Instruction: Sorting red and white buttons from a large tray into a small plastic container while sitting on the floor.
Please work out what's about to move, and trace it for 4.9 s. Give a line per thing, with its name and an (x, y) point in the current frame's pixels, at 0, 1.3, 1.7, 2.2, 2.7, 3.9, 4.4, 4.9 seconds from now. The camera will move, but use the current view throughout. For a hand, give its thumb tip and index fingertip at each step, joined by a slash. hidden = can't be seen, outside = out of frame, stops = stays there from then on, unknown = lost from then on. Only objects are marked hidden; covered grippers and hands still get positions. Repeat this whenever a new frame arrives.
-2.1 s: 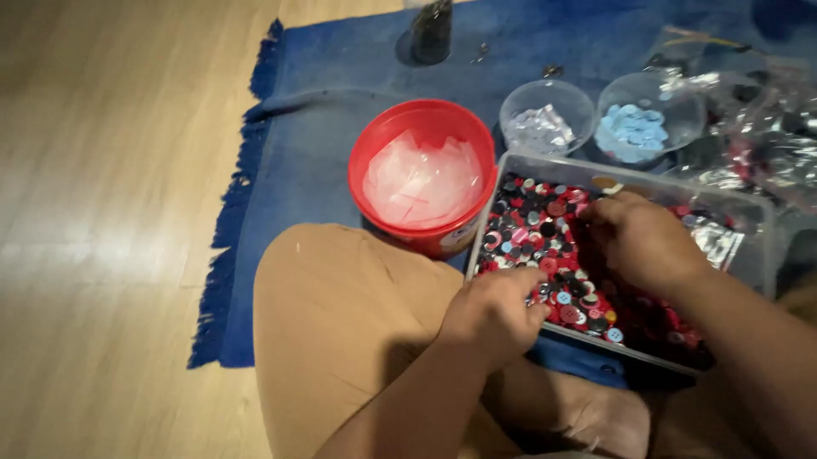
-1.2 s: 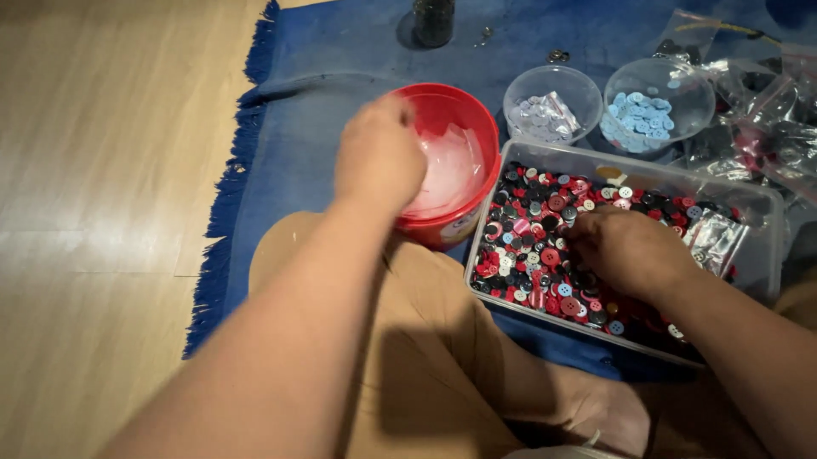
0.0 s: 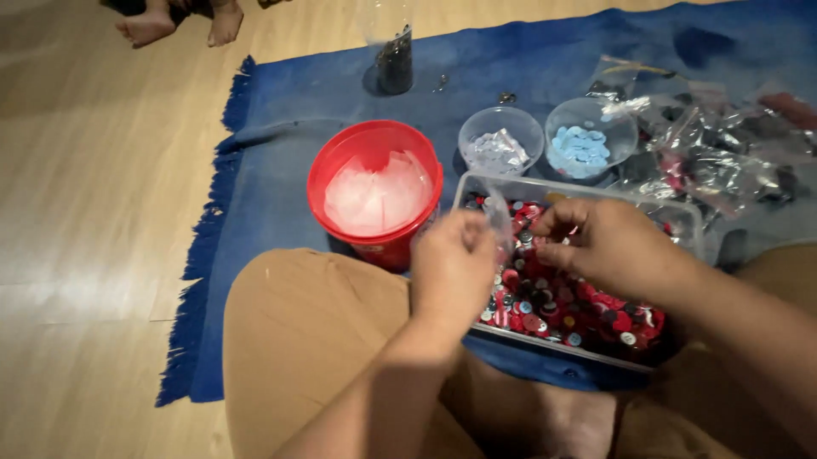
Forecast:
small clear zip bag: (498, 223) (483, 261) (495, 266) (486, 259) (489, 262) (486, 268) (487, 264) (491, 270)
left hand: (488, 240)/(486, 229) (485, 274)/(485, 257) (492, 287)/(493, 257) (483, 265)/(484, 249) (482, 275)/(488, 247) (501, 279)/(494, 248) (495, 282)/(483, 242) (500, 288)/(491, 255)
right hand: (546, 254)/(542, 241) (498, 286)/(498, 274) (505, 285)/(503, 266) (498, 285)/(501, 279) (509, 273)/(502, 273) (542, 280)/(499, 262) (530, 283)/(516, 243) (576, 251)/(578, 251)

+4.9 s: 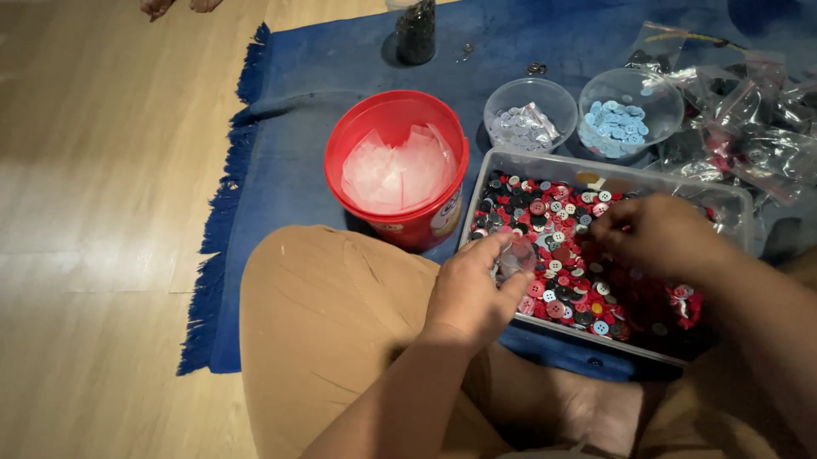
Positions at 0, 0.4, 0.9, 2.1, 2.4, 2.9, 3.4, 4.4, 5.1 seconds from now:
small clear zip bag: (514, 259) (518, 256) (517, 258) (523, 254) (527, 256) (503, 247) (503, 252) (506, 254) (520, 265)
black button: hidden hidden (628, 207) (608, 228) (540, 239) hidden hidden hidden hidden
black button: hidden hidden hidden hidden hidden hidden hidden (589, 242) (534, 242)
left hand: (524, 279)/(515, 242) (526, 280)/(517, 245) (525, 280)/(519, 250) (527, 269)/(521, 238) (528, 268)/(523, 241) (505, 256)/(501, 230) (506, 266)/(501, 237) (508, 267)/(503, 238) (520, 276)/(520, 260)
right hand: (606, 239)/(607, 240) (612, 238)/(607, 241) (648, 210)/(639, 201) (623, 223)/(611, 218) (558, 242)/(554, 234) (583, 263)/(573, 262) (620, 253)/(592, 246) (602, 234)/(582, 236) (550, 243)/(540, 239)

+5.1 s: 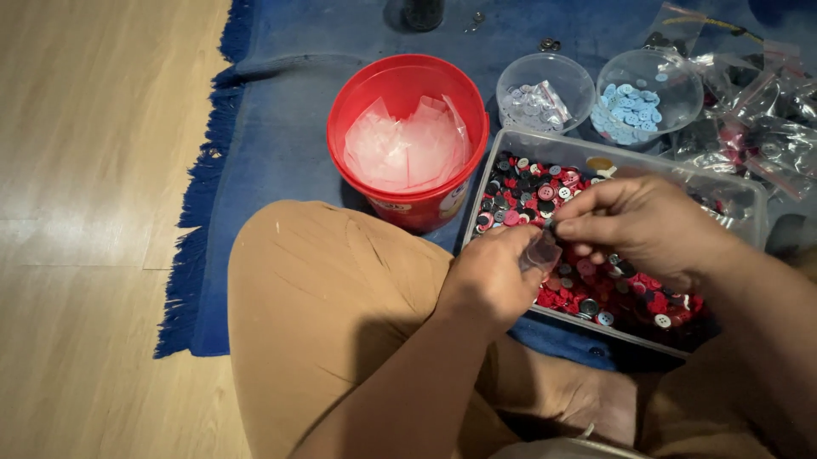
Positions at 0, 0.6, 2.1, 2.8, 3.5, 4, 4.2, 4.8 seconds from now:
left hand: (541, 264)/(540, 248) (533, 273)/(534, 234) (532, 273)/(530, 233) (534, 273)/(531, 234) (532, 272)/(529, 232) (531, 273)/(530, 234) (533, 273)/(531, 233) (536, 265)/(534, 242)
right hand: (570, 231)/(559, 226) (611, 218)/(598, 207) (601, 260)/(594, 259) (601, 242)/(599, 241) (620, 225)/(608, 223) (625, 223)/(614, 214) (603, 243)/(599, 240) (568, 252)/(564, 260)

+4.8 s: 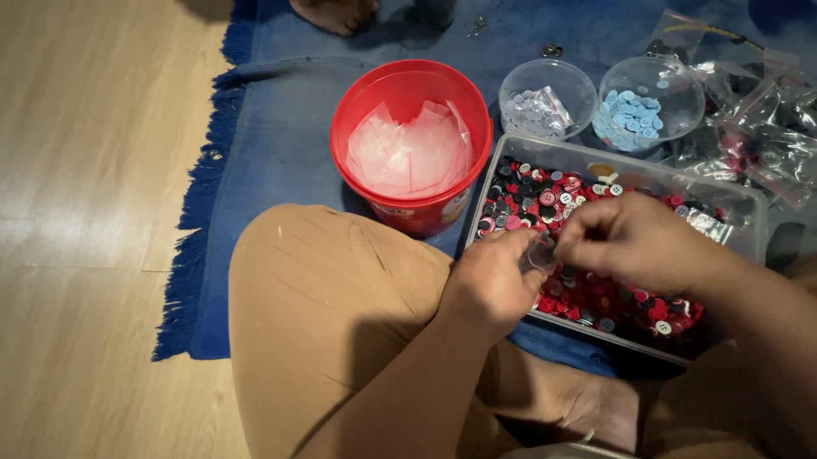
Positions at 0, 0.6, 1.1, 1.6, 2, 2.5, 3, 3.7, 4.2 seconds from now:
left hand: (540, 270)/(538, 246) (529, 262)/(522, 231) (527, 268)/(526, 235) (529, 267)/(527, 234) (526, 270)/(526, 235) (527, 272)/(529, 236) (533, 273)/(533, 251) (537, 267)/(530, 233) (533, 273)/(532, 236)
right hand: (572, 256)/(567, 264) (554, 273)/(523, 250) (629, 230)/(613, 229) (597, 237)/(593, 214) (626, 223)/(610, 210) (581, 228)/(572, 233) (552, 263)/(540, 249) (574, 231)/(554, 227) (617, 230)/(604, 228)

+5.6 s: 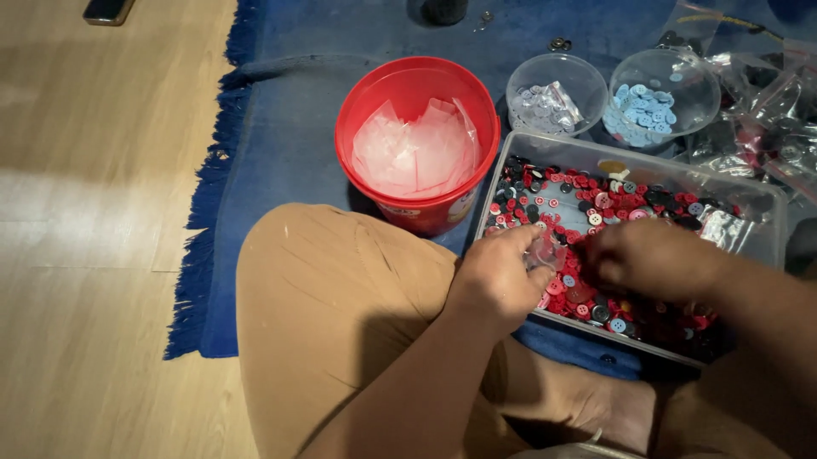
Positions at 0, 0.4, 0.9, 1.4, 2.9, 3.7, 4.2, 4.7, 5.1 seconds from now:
left hand: (545, 273)/(538, 234) (542, 275)/(540, 236) (540, 275)/(536, 237) (545, 286)/(552, 263) (533, 266)/(531, 231) (539, 273)/(534, 237) (534, 272)/(531, 233) (535, 272)/(531, 233) (541, 274)/(538, 240)
right hand: (609, 276)/(596, 274) (633, 242)/(612, 242) (602, 263)/(587, 254) (579, 269)/(558, 261) (612, 243)/(584, 237) (582, 251)/(549, 243) (601, 278)/(592, 277) (598, 245)/(590, 258) (567, 256)/(561, 259)

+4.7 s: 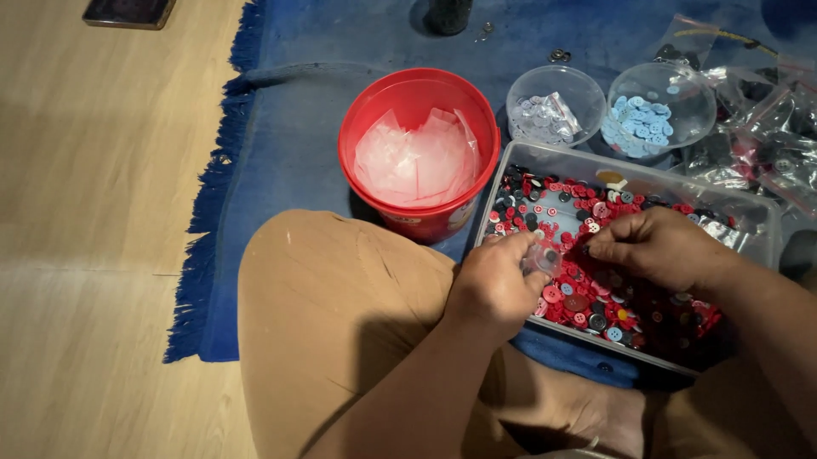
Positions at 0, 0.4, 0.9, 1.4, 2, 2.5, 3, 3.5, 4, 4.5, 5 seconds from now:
left hand: (536, 279)/(532, 240) (542, 281)/(539, 247) (538, 275)/(540, 240) (539, 276)/(538, 240) (538, 276)/(535, 239) (539, 276)/(535, 241) (539, 277)/(536, 240) (545, 276)/(535, 240) (541, 273)/(537, 241) (554, 271)/(541, 250) (556, 294)/(545, 260)
right hand: (598, 252)/(590, 265) (568, 263)/(562, 266) (567, 259)/(566, 252) (567, 244)/(564, 246) (588, 258)/(586, 258) (562, 259)/(561, 246) (572, 259)/(570, 258) (568, 260)/(553, 255) (557, 256)/(553, 253) (565, 230)/(556, 233) (524, 264)/(500, 240)

